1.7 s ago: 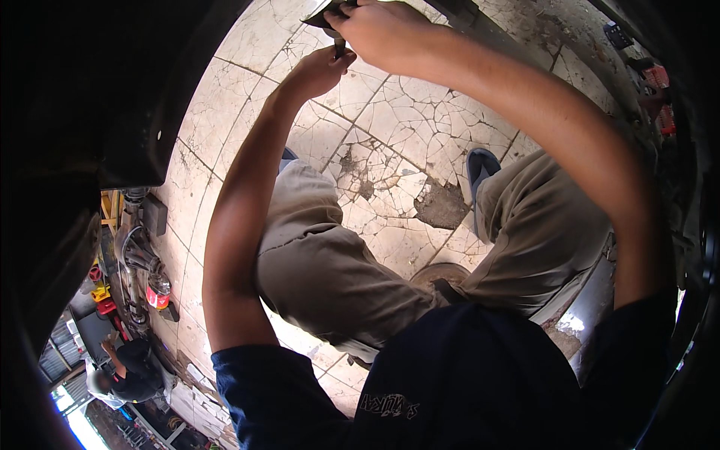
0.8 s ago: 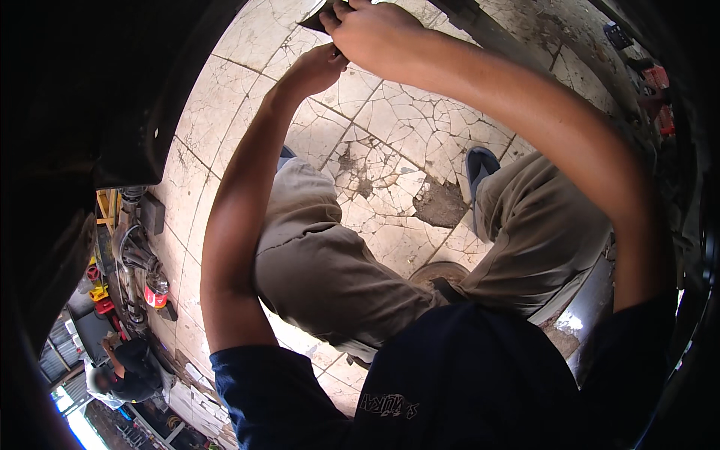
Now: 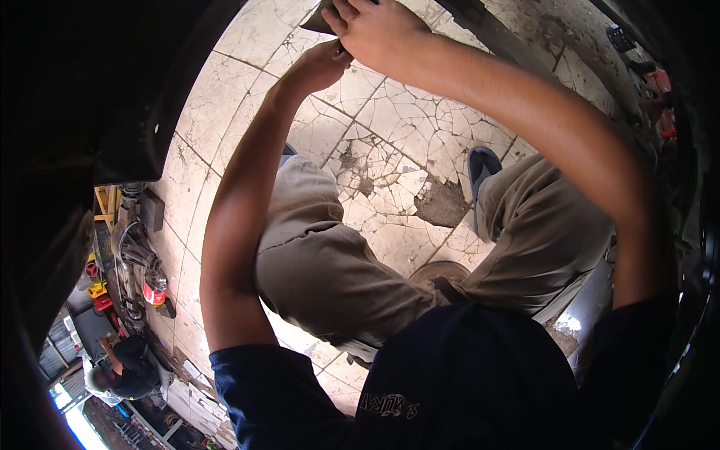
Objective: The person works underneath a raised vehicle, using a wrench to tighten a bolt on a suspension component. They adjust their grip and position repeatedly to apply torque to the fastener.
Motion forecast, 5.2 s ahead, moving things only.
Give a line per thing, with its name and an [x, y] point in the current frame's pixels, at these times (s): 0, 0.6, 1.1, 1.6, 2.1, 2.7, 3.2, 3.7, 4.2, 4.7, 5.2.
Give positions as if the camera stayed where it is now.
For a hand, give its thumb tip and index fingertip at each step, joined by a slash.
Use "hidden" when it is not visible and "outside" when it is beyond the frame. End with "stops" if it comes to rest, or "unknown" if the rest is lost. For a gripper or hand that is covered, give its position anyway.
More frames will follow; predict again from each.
folded piece of sandpaper: [317, 20] [315, 20] [317, 17] [321, 11] [321, 14] [321, 9] [326, 5] [325, 6] [313, 21] [320, 11] [327, 1]
left hand: [354, 51]/[348, 61] [350, 54]/[348, 59] [352, 53]/[347, 59] [355, 51]/[348, 58] [355, 52]/[348, 57] [354, 51]/[348, 59] [358, 53]/[350, 53] [344, 58]/[341, 52] [340, 68]/[336, 55] [344, 55]/[321, 23] [346, 39]/[335, 29]
right hand: [361, 55]/[337, 7] [353, 45]/[330, 6] [348, 40]/[333, 11] [361, 42]/[348, 13] [369, 37]/[353, 11] [371, 40]/[354, 16] [359, 27]/[354, 5] [360, 29]/[356, 7] [347, 38]/[346, 23] outside [371, 10]/[323, 2]

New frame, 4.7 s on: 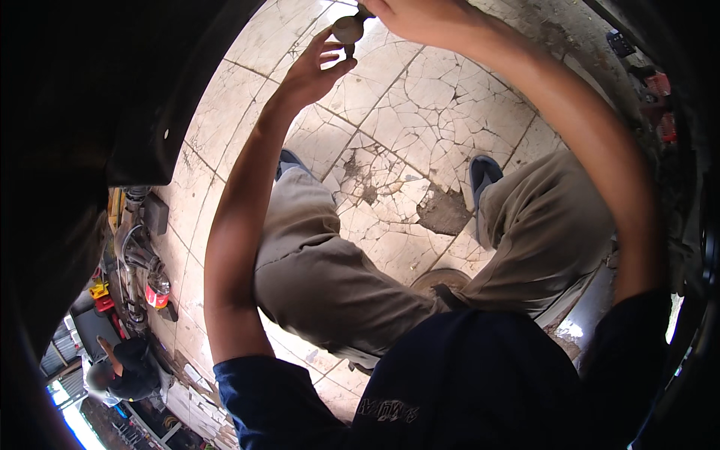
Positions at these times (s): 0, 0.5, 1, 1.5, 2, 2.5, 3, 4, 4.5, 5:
folded piece of sandpaper: [333, 18] [341, 9] [328, 40] [339, 21] [334, 20] [325, 31] [333, 29] [326, 19] outside outside
left hand: [356, 61]/[334, 30] [358, 46]/[348, 36] [347, 96]/[334, 74] [334, 115]/[331, 94] [337, 83]/[313, 63] [369, 82]/[351, 61] [353, 115]/[343, 96] [358, 74]/[347, 61] [357, 64]/[348, 54] [354, 73]/[349, 55]
right hand: outside [383, 19]/[337, 10] [361, 52]/[331, 42] [359, 55]/[355, 49] [357, 35]/[357, 36] [344, 33]/[335, 28] [354, 36]/[342, 30] [347, 20]/[354, 22] outside [377, 9]/[379, 9]

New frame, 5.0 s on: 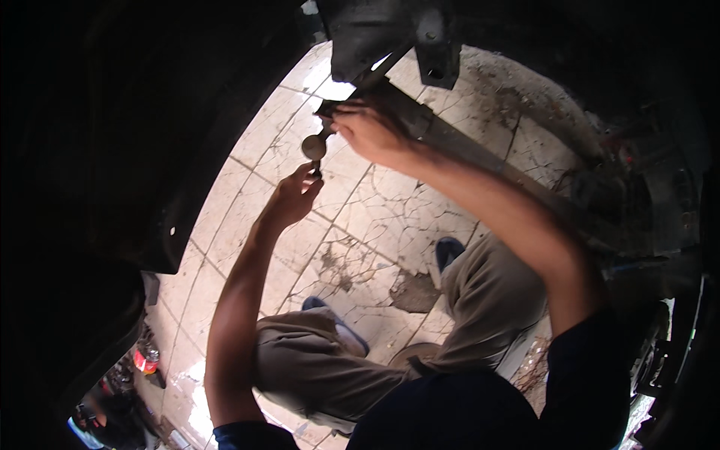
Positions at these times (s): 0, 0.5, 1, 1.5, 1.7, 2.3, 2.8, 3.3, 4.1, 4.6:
folded piece of sandpaper: [328, 109] [330, 109] [321, 112] [324, 109] [321, 115] [310, 131] [302, 139] [310, 132] [306, 139] [304, 135]
left hand: [320, 182]/[315, 164] [323, 179]/[318, 165] [320, 179]/[314, 165] [316, 180]/[313, 165] [313, 178]/[310, 162] [333, 199]/[333, 183] [324, 200]/[325, 178] [328, 195]/[332, 172] [333, 187]/[328, 161] [333, 186]/[326, 157]
right hand: [335, 126]/[337, 125] [335, 124]/[335, 119] [332, 128]/[325, 117] [333, 126]/[326, 113] [337, 143]/[328, 127] [322, 142]/[311, 127] [317, 151]/[306, 133] [321, 149]/[308, 131] [323, 156]/[306, 142] [318, 151]/[305, 136]

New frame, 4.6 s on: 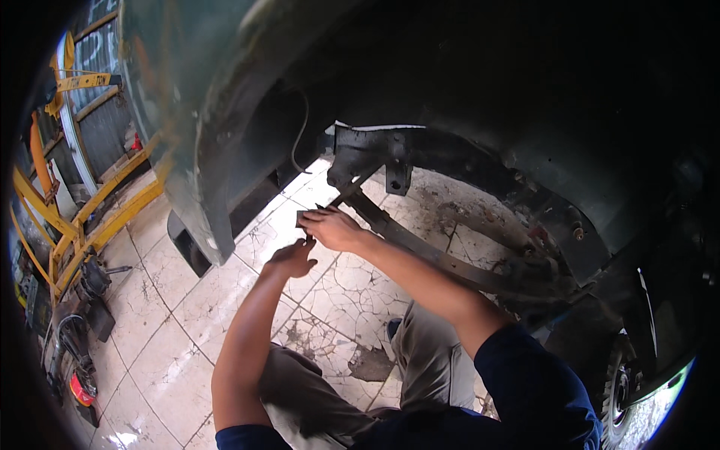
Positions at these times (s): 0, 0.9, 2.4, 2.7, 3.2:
left hand: [315, 262]/[311, 241] [313, 276]/[310, 263] [312, 268]/[310, 252] [298, 260]/[294, 246] [313, 240]/[310, 243]

